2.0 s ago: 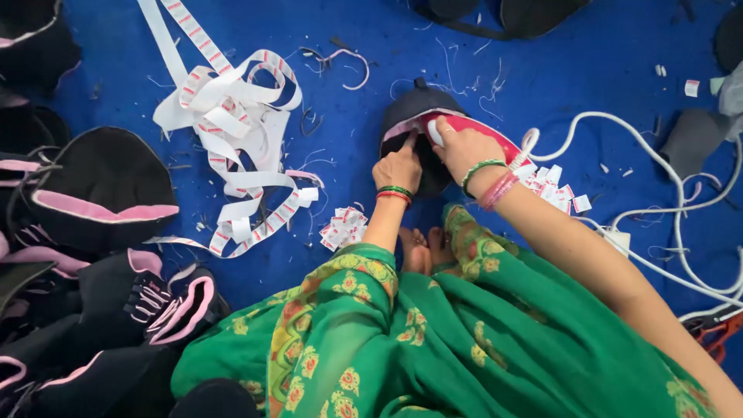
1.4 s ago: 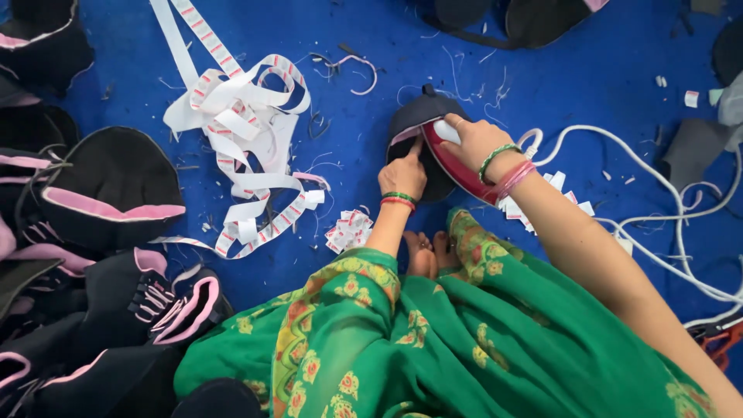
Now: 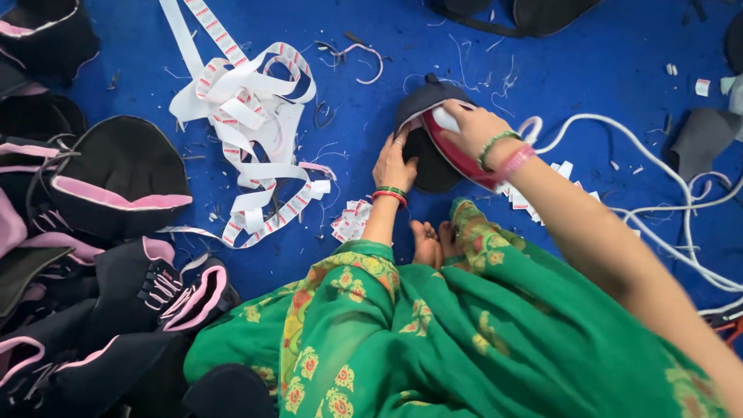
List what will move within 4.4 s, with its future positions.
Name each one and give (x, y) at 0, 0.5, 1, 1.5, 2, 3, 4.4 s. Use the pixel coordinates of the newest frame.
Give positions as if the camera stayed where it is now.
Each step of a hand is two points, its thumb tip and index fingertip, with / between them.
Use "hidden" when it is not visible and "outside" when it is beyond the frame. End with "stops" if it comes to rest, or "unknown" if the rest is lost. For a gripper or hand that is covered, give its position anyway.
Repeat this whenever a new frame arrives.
red and white electric iron: (467, 147) (491, 146) (466, 148) (461, 154) (465, 155) (526, 66) (541, 78)
black shoe upper with pink lining: (121, 180) (121, 180) (121, 180) (121, 180) (121, 180) (121, 180) (423, 150)
left hand: (414, 160)/(405, 120) (411, 160)/(407, 119) (410, 161)/(407, 123) (411, 164)/(409, 121) (412, 171)/(417, 123) (164, 122)/(128, 100) (395, 175)/(388, 146)
right hand: (445, 134)/(447, 107) (466, 143)/(475, 119) (450, 128)/(458, 102) (449, 145)/(458, 117) (445, 144)/(453, 119) (528, 95)/(544, 69) (435, 194)/(443, 155)

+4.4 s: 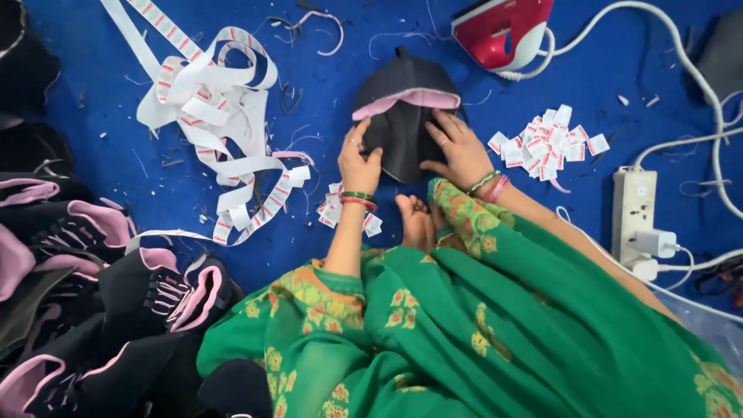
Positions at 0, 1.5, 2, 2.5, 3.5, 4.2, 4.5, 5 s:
black shoe upper with pink lining: (406, 118) (445, 102) (407, 105) (407, 105) (402, 108) (405, 101) (403, 92) (411, 86)
small white label: hidden hidden (515, 144) (472, 136) (495, 142) stops
small white label: hidden hidden hidden hidden (390, 94) (396, 81) (399, 76) (401, 71)
left hand: (380, 150)/(368, 119) (405, 194)/(374, 110) (395, 151)/(378, 123) (451, 143)/(447, 128) (384, 87)/(388, 83) (396, 110)/(397, 81) (398, 104)/(396, 73) (402, 101)/(395, 71)
right hand: (425, 166)/(428, 122) (463, 153)/(492, 79) (508, 139)/(514, 134) (471, 135)/(486, 120) (415, 145)/(415, 101) (423, 136)/(411, 89) (424, 122)/(406, 65) (471, 102)/(503, 74)

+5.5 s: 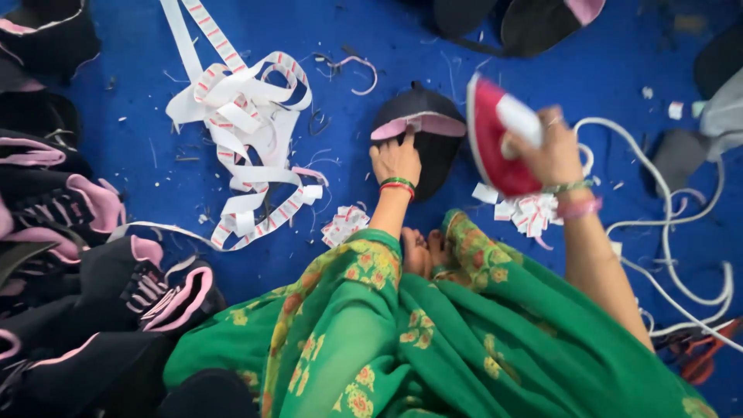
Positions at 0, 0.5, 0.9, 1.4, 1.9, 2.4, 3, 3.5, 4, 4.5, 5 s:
red and white electric iron: (504, 137) (464, 144) (459, 153) (458, 148) (458, 153) (472, 169) (473, 147) (475, 162) (474, 159) (468, 152) (484, 177)
left hand: (409, 150)/(409, 126) (411, 149)/(412, 127) (411, 150)/(412, 126) (410, 150)/(391, 124) (410, 162)/(394, 127) (413, 159)/(397, 123) (416, 160)/(400, 124) (415, 163)/(400, 127) (416, 162)/(403, 126) (414, 162)/(419, 126) (400, 153)/(408, 132)
right hand: (507, 137)/(533, 121) (438, 137)/(436, 113) (440, 138)/(450, 118) (452, 137)/(451, 110) (452, 143)/(441, 118) (473, 158)/(459, 135) (454, 145)/(444, 126) (473, 145)/(468, 126) (456, 150)/(445, 129) (460, 137)/(460, 127) (481, 153)/(470, 127)

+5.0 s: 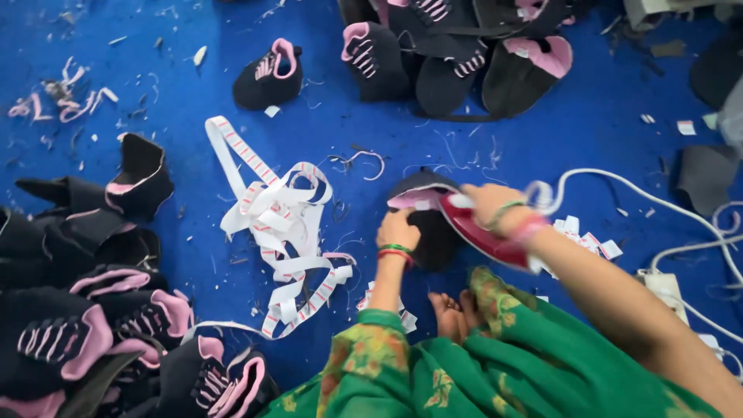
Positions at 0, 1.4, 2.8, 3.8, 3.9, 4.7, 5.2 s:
red and white electric iron: (488, 230) (531, 173) stops
black shoe upper with pink lining: (215, 381) (261, 219) (429, 223) stops
left hand: (407, 222)/(411, 202) (266, 224)/(217, 205) (355, 293)/(352, 286) (416, 204)/(418, 201) (420, 206)/(420, 204) (420, 235)/(421, 211) (419, 239)/(419, 215)
right hand: (478, 209)/(464, 188) (546, 206)/(564, 192) (434, 250)/(426, 213) (438, 256)/(434, 219) (437, 256)/(435, 216) (438, 258)/(430, 212) (435, 260)/(426, 213)

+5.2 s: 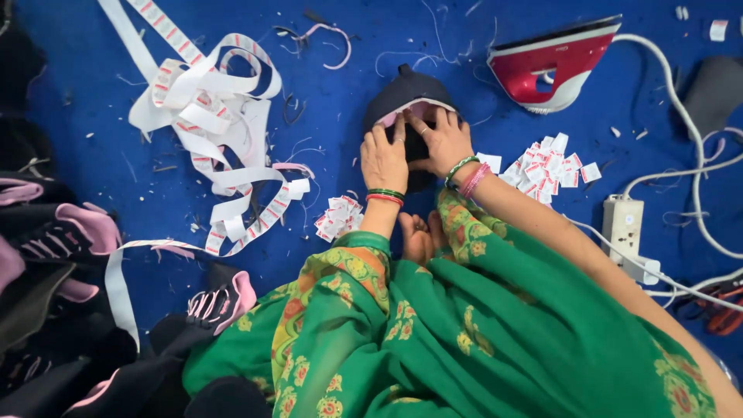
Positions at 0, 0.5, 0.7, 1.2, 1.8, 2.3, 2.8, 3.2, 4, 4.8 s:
red and white electric iron: (550, 69) (550, 69) (550, 69) (550, 69) (468, 150) (448, 143) (439, 136) (447, 137) (466, 147) (444, 138)
left hand: (394, 142)/(398, 112) (394, 149)/(394, 112) (393, 148)/(394, 112) (392, 149)/(394, 115) (390, 146)/(394, 115) (390, 149)/(389, 115) (390, 153)/(383, 130) (397, 145)/(391, 110) (399, 147)/(379, 110) (396, 147)/(382, 112)
right hand: (411, 167)/(406, 110) (410, 166)/(402, 114) (411, 166)/(403, 114) (527, 100)/(564, 92) (455, 148)/(457, 111) (427, 134)/(433, 104) (418, 129)/(421, 97) (427, 128)/(431, 94) (436, 131)/(446, 101) (420, 123)/(431, 97)

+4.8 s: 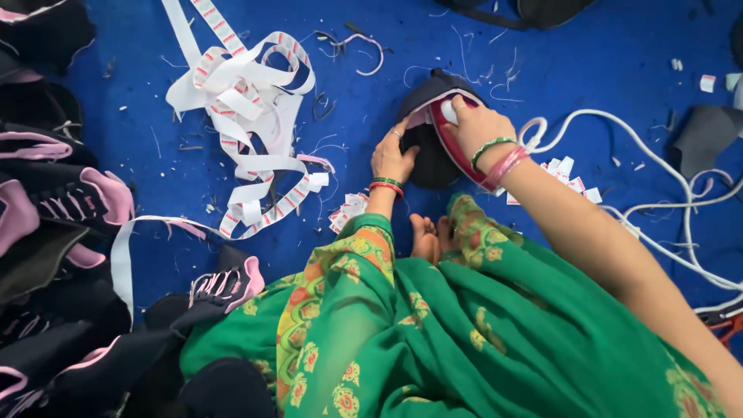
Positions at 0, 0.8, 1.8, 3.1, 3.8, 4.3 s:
red and white electric iron: (467, 142) (466, 147) (537, 49) (559, 103) stops
black shoe upper with pink lining: (223, 284) (223, 284) (223, 284) (460, 153) (447, 148) (443, 146)
left hand: (416, 150)/(407, 115) (408, 148)/(413, 110) (313, 39)/outside (441, 166)/(404, 113) (424, 128)/(412, 112) (379, 231)/(378, 224)
right hand: (445, 126)/(457, 104) (444, 134)/(458, 114) (531, 79)/(550, 64) (458, 170)/(480, 137) (453, 177)/(446, 147) (450, 176)/(426, 126)

